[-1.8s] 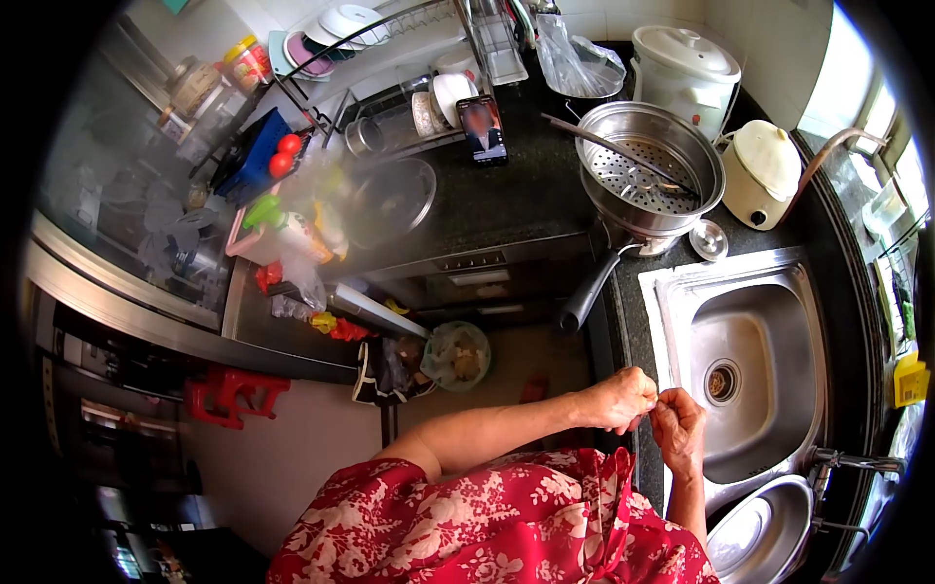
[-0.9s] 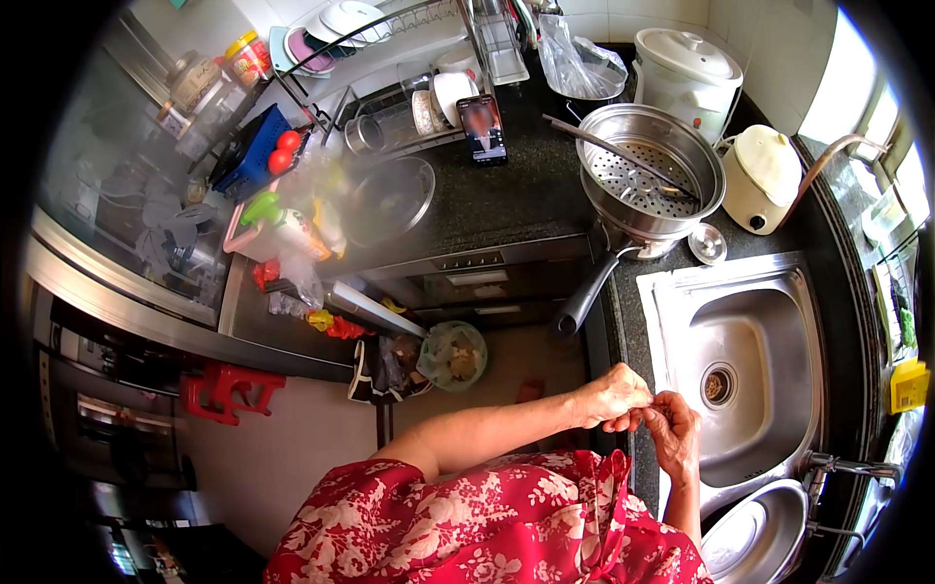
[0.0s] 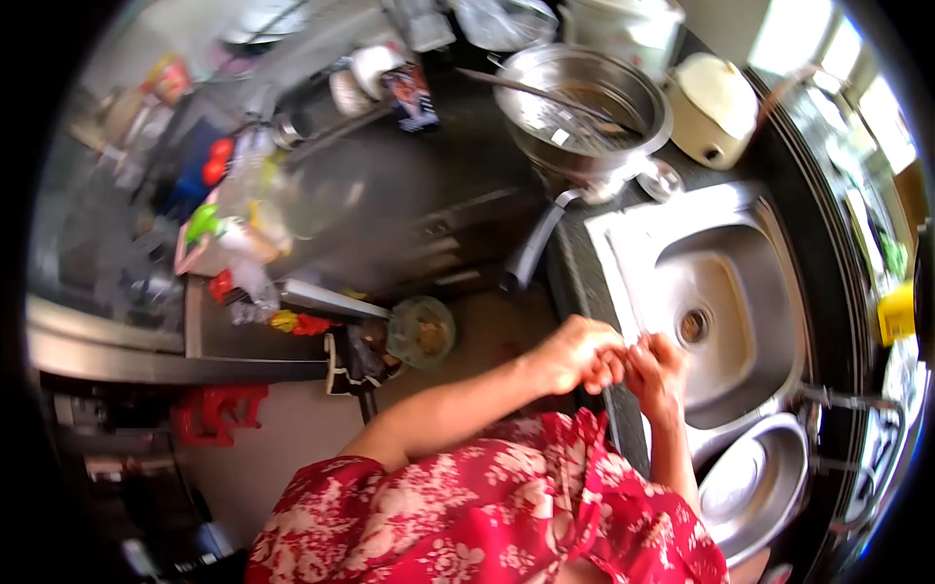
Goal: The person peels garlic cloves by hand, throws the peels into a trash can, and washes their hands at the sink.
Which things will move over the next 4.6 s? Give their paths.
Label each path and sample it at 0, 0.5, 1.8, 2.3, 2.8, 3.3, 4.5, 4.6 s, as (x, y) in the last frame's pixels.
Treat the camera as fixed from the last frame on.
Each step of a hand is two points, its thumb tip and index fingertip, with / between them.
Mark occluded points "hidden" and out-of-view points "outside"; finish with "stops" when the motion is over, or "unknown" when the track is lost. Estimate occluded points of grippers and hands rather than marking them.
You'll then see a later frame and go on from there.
left hand: (622, 335)/(624, 356) (615, 326)/(630, 338) (602, 310)/(623, 323) (605, 318)/(619, 327) (611, 338)/(618, 349) (610, 337)/(621, 345) (624, 351)/(629, 352) (621, 349)/(625, 353)
right hand: (637, 345)/(637, 360) (665, 343)/(658, 344) (665, 347)/(661, 348) (650, 337)/(649, 345) (615, 351)/(617, 351) (625, 350)/(623, 351) (631, 339)/(630, 348) (628, 340)/(627, 349)

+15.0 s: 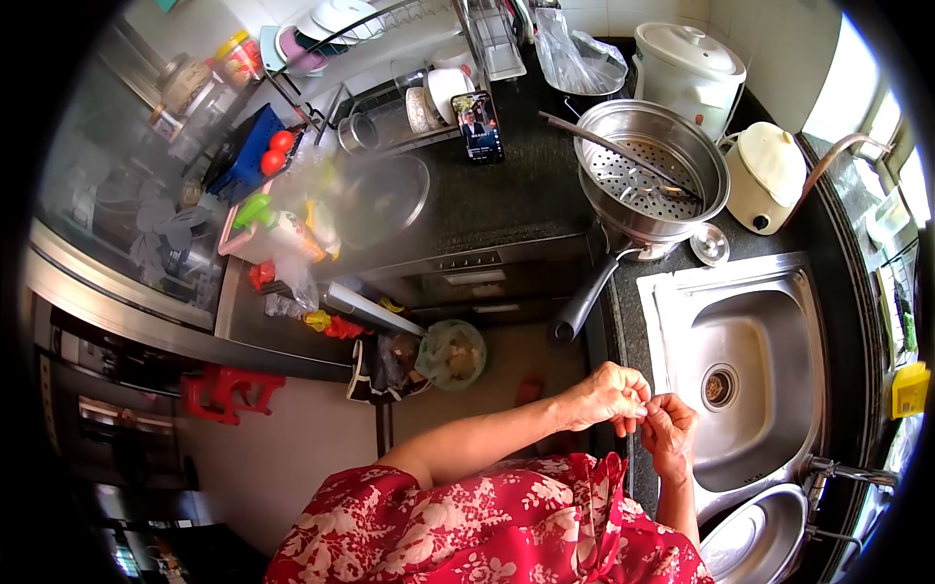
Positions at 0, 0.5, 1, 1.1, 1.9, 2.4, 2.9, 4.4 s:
garlic clove: (644, 407) (636, 408) (637, 407) (643, 402) (614, 397) (597, 405) (580, 402) hidden
garlic peels: hidden hidden hidden hidden (675, 434) (670, 434) (655, 438) (472, 361)
left hand: (647, 404)/(650, 403) (635, 401)/(639, 405) (632, 405)/(639, 409) (635, 406)/(646, 405) (609, 390)/(621, 401) (594, 401)/(598, 406) (574, 396)/(584, 405) (430, 436)/(433, 440)
right hand: (654, 403)/(649, 415) (638, 411)/(637, 415) (637, 417)/(637, 415) (647, 411)/(643, 413) (677, 416)/(673, 414) (677, 410)/(671, 415) (659, 411)/(655, 416) (465, 349)/(466, 354)

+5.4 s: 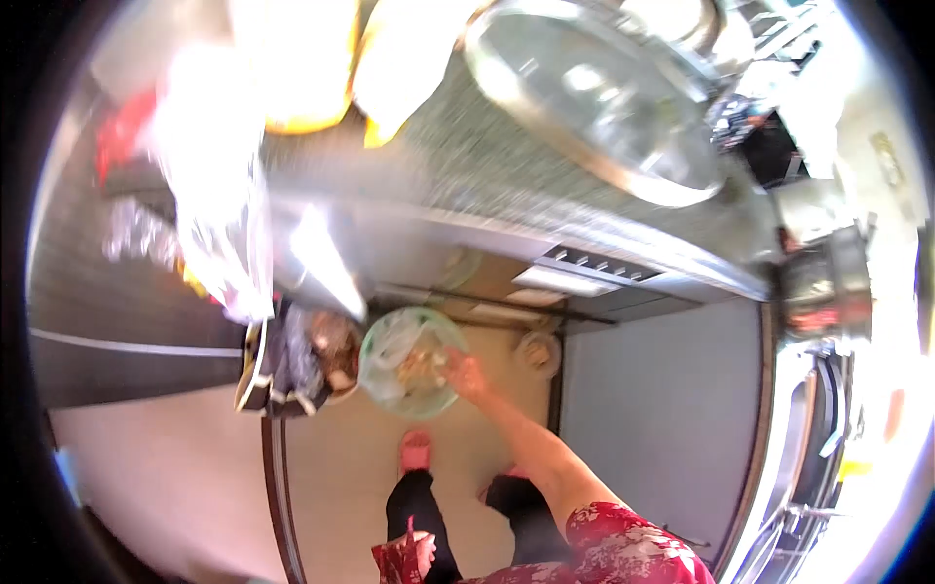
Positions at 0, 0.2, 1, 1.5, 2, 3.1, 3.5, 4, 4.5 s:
garlic clove: hidden hidden hidden (770, 581) (790, 571) (832, 520) stops
left hand: (433, 479)/(433, 473) (429, 525)/(430, 520) (646, 539)/(644, 541) (776, 575)/(772, 575) (792, 572)/(788, 573) (833, 518)/(829, 524) stops
right hand: (440, 371)/(448, 350) (484, 400)/(480, 395) (743, 552)/(726, 573) outside (817, 568)/(824, 560) (800, 525)/(792, 529) (800, 528)/(799, 525) (803, 523)/(794, 531) (799, 525)/(789, 531)

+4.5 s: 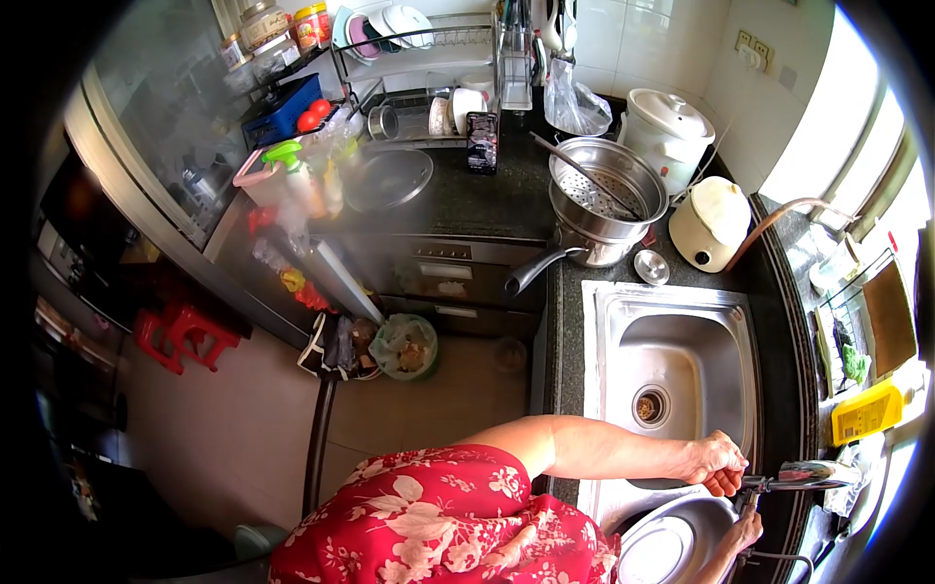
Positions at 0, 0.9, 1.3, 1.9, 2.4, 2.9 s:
left hand: (745, 461)/(742, 473) (736, 468)/(726, 477) (722, 472)/(722, 472) (748, 468)/(741, 469) (746, 482)/(741, 485) (674, 466)/(672, 465)
right hand: (756, 505)/(745, 515) (763, 498)/(773, 493) (774, 445)/(749, 461) (777, 450)/(758, 474) (748, 517)/(755, 514) (742, 471)/(757, 455)

